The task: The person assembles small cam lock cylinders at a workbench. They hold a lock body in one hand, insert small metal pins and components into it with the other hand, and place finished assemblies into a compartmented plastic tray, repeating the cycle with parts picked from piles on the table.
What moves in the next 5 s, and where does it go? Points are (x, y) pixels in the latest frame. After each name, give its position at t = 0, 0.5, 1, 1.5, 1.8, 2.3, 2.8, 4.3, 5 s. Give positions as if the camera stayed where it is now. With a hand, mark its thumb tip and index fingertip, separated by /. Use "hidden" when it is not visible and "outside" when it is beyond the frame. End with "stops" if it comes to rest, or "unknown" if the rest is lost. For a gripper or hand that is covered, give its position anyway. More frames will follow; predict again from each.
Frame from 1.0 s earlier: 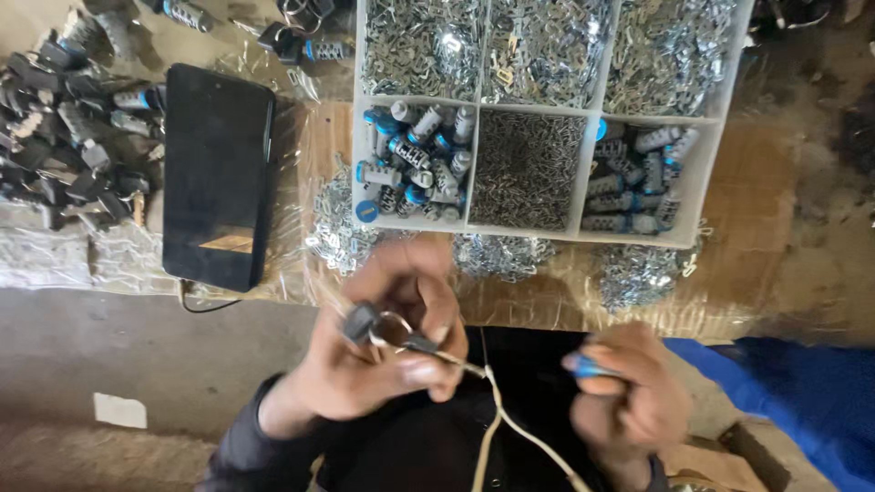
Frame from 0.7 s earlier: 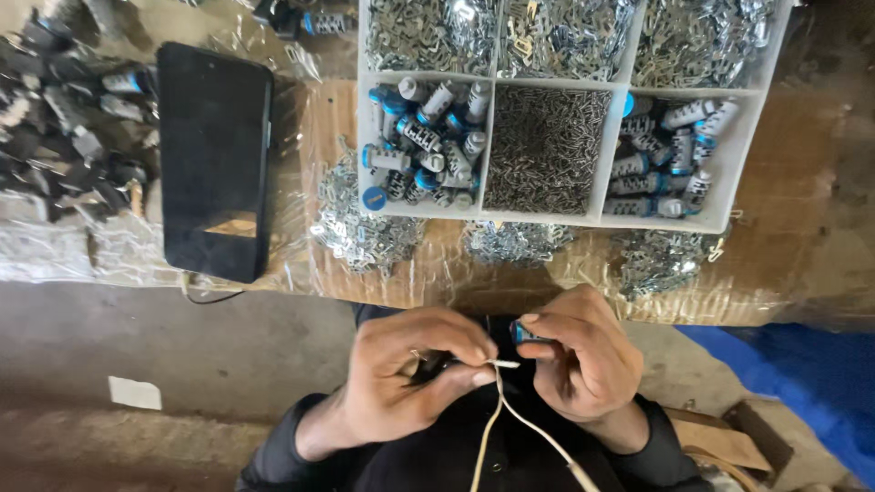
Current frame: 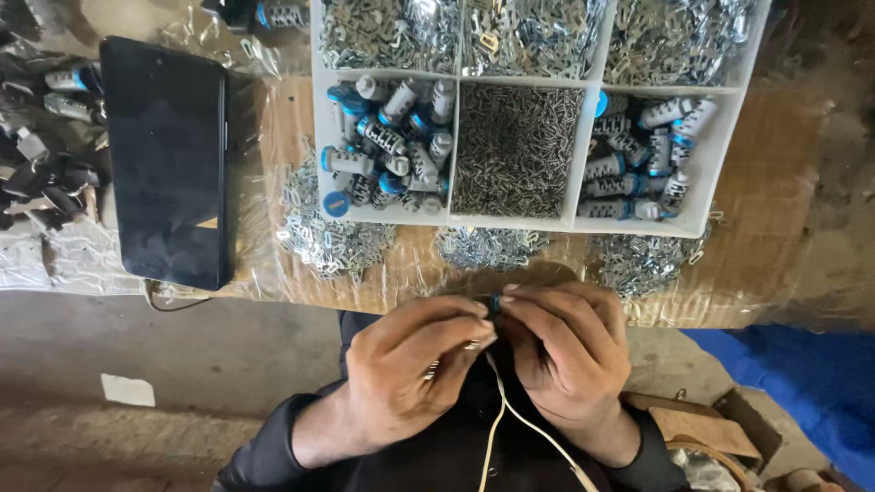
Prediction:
black-headed keys on a ring: (440, 364) (475, 365) (474, 368) (474, 371) (474, 373) (446, 359) (476, 330) hidden (466, 337)
grey lock cylinder with blue cap: (496, 305) (490, 310) (485, 313) (483, 312) (481, 315) (476, 317) hidden (471, 295) (468, 291)
left hand: (481, 336)/(480, 324) (491, 343)/(480, 340) (479, 361)/(484, 340) (482, 352)/(473, 345) (489, 351)/(482, 342) (488, 348)/(485, 347) (488, 327)/(494, 317) (476, 327)/(481, 319) (472, 326)/(485, 306)
right hand: (506, 309)/(512, 300) (502, 323)/(502, 302) (499, 328)/(498, 304) (497, 325)/(496, 303) (504, 346)/(497, 310) (496, 342)/(492, 310) (503, 301)/(500, 284) (491, 310)/(490, 293) (489, 307)/(487, 287)

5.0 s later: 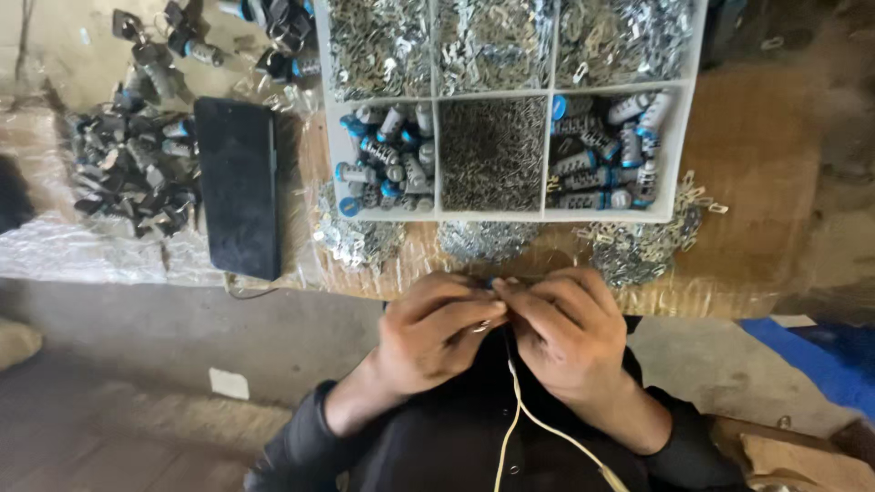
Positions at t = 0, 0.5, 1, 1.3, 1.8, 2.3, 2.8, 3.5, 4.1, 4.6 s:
black-headed keys on a ring: (481, 325) (500, 325) (502, 326) (503, 327) hidden hidden hidden hidden hidden hidden
grey lock cylinder with blue cap: (488, 286) (543, 312) (510, 317) (520, 331) hidden hidden hidden hidden hidden hidden
grey lock cylinder with blue cap: hidden hidden hidden hidden hidden (606, 128) (563, 127) (568, 147) (563, 162) (574, 150)
left hand: (489, 317)/(497, 297) (496, 334)/(497, 316) (482, 318)/(475, 320) (523, 364)/(508, 296) (349, 121)/(187, 19) (504, 158)/(492, 145) (522, 177)/(507, 165) (519, 164)/(515, 148) (523, 160)/(515, 139) (520, 165)/(528, 139)
right hand: (510, 301)/(503, 280) (543, 300)/(549, 296) (509, 313)/(513, 304) (530, 330)/(536, 318) (607, 179)/(576, 140) (639, 139)/(602, 112) (571, 166)/(578, 78) (568, 178)/(576, 108) (568, 178)/(581, 129) (571, 177)/(590, 120)

